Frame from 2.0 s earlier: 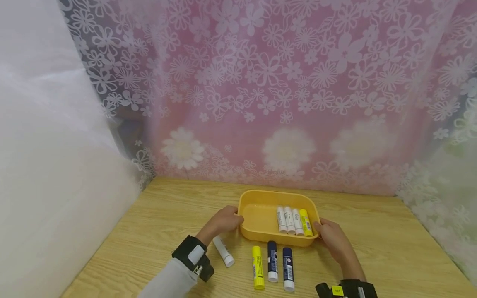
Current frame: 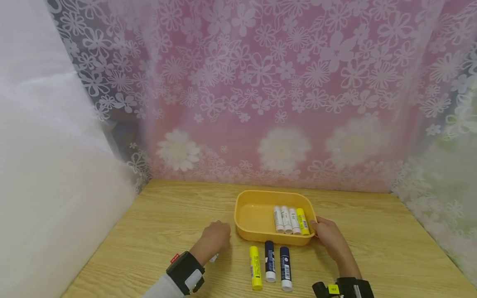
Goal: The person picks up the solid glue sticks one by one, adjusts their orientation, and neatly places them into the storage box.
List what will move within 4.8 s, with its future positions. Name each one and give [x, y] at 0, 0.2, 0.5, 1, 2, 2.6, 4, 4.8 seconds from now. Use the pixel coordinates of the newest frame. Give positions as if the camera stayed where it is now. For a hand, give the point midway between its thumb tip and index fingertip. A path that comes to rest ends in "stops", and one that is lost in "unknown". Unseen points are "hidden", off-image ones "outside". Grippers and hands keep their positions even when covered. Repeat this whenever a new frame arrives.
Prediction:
white glue stick: [221, 248] [222, 248] [221, 247] [221, 245] [223, 219] [247, 204] [269, 210] [272, 215]
left hand: [228, 240] [229, 240] [228, 239] [228, 237] [227, 217] [251, 204] [273, 211] [275, 214]

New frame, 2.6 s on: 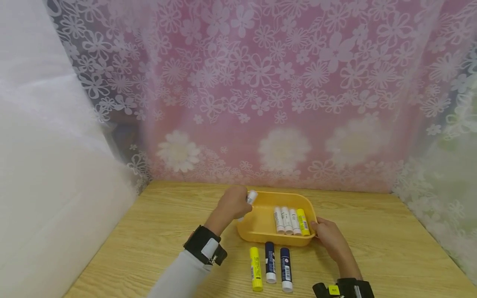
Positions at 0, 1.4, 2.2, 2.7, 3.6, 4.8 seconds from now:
white glue stick: [247, 205] [269, 211] [272, 216] [273, 218] [273, 219] [269, 219]
left hand: [251, 205] [274, 212] [275, 215] [276, 216] [277, 217] [270, 210]

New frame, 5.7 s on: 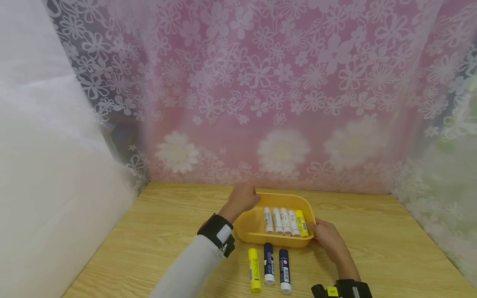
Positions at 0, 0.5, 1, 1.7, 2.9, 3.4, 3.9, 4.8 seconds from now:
yellow glue stick: [254, 270] [254, 270] [254, 270] [254, 270] [249, 263] stops
left hand: [258, 198] [264, 211] [265, 236] [260, 257] [256, 258] [255, 258] [256, 258] [260, 257]

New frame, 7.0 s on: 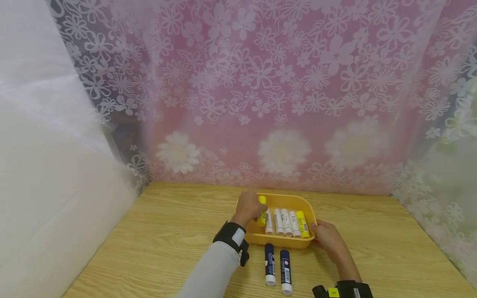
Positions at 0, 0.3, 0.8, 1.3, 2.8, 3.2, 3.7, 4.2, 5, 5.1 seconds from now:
yellow glue stick: [262, 211] [259, 215] [260, 219] stops
left hand: [266, 205] [264, 212] [266, 216] [268, 218] [267, 219] [267, 219] [267, 218] [267, 213] [277, 204] [279, 204]

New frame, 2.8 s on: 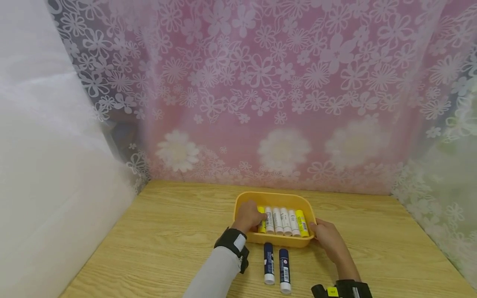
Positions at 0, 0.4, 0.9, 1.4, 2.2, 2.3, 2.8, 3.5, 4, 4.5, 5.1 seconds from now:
left hand: [267, 218] [267, 218] [266, 217] [266, 212] [276, 203] [278, 203] [278, 216] [277, 244] [275, 256] [275, 261] [275, 261]

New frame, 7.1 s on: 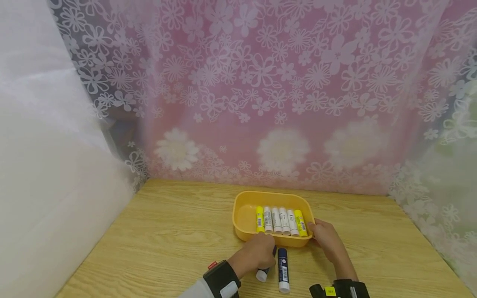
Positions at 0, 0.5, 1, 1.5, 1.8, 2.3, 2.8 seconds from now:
navy glue stick with white base: [267, 262] [266, 262] [268, 255] [268, 237] [266, 222] [263, 204] [255, 205]
left hand: [273, 260] [273, 257] [277, 255] [276, 235] [273, 220] [268, 203] [260, 204]

